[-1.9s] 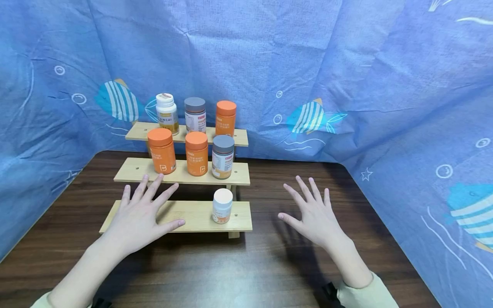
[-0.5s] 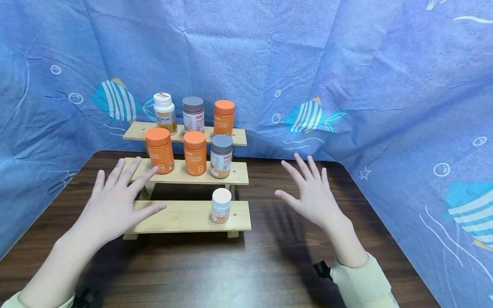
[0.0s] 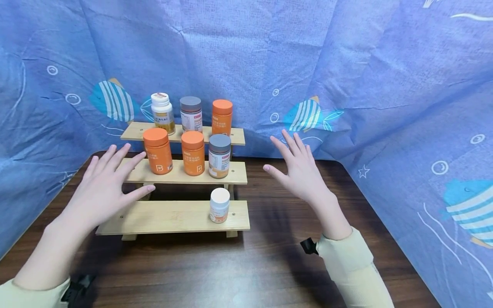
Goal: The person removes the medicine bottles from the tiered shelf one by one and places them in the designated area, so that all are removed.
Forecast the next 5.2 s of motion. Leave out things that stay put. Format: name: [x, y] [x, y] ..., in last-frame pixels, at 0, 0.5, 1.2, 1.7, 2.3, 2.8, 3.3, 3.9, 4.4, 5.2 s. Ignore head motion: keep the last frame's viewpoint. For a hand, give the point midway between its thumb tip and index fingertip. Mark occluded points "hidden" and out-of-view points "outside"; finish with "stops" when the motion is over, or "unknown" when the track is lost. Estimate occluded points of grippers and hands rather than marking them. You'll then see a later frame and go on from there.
small orange medicine bottle: [222, 117] [222, 117] [222, 117] [221, 117] [224, 118] [235, 121] [253, 126] [271, 138] [276, 150] [273, 165]
left hand: [146, 170] [137, 164] [134, 168] stops
right hand: [268, 152] [246, 127] [227, 106] [219, 107] [223, 107] [234, 107] [255, 111] [275, 125] [280, 140] [276, 156]

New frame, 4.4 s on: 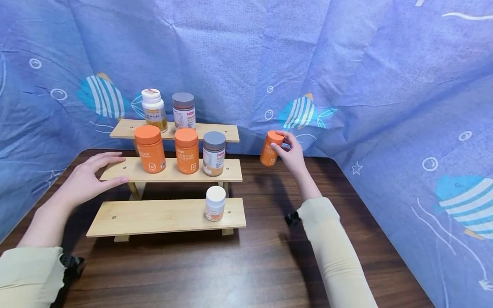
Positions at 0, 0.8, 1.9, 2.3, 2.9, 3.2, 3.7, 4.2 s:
small orange medicine bottle: [271, 148] [269, 162] [266, 164] stops
right hand: [274, 138] [271, 154] [269, 155] [267, 148] [262, 133] [257, 123] [246, 111] [227, 105]

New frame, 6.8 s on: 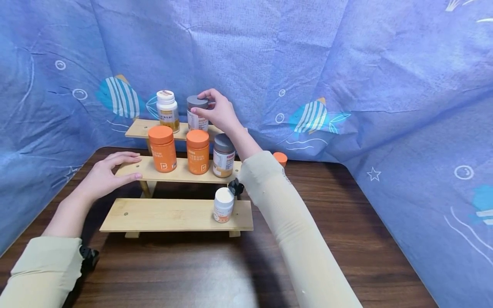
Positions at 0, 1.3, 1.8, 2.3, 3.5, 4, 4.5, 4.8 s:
gray-capped medicine bottle: [198, 114] [219, 114] [230, 116] [243, 118] [278, 137] [297, 148] [304, 157] [305, 161]
right hand: [194, 102] [217, 101] [228, 101] [243, 102] [284, 125] [304, 137] [310, 147] [310, 152]

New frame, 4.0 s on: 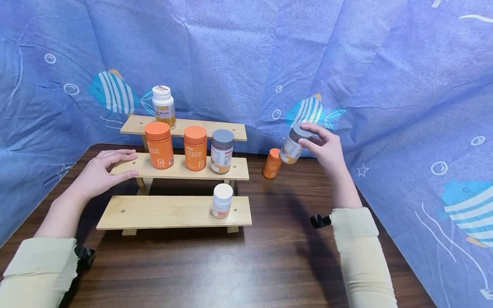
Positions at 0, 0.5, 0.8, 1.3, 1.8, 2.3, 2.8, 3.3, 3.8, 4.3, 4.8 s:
gray-capped medicine bottle: [295, 144] [301, 153] [302, 157] [299, 160] [292, 163] [290, 164] [290, 165] [294, 164] stops
right hand: [301, 133] [308, 143] [308, 148] [304, 153] [298, 155] [295, 156] [295, 156] [298, 152] [298, 141] [293, 126] [282, 114]

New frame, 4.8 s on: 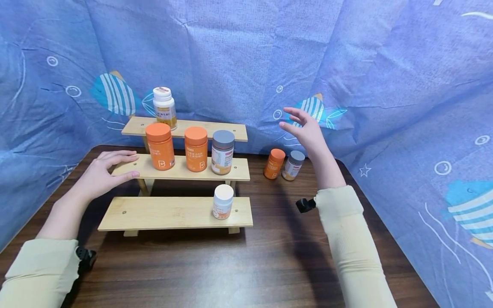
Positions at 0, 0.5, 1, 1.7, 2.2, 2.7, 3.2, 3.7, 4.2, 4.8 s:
right hand: [282, 115] [272, 100] [253, 89] [214, 85] [191, 87] [169, 91] [165, 94] [166, 95] [164, 97] [169, 100]

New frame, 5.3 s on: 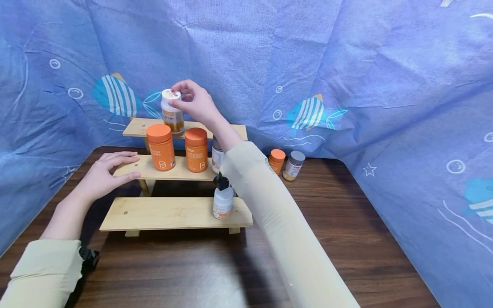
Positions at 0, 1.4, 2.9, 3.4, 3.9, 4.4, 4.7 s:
white bottle with yellow label: [173, 112] [214, 94] [286, 118] [304, 131] [318, 144] [321, 156] [321, 160]
right hand: [169, 95] [213, 73] [294, 99] [313, 115] [328, 131] [332, 146] [331, 151]

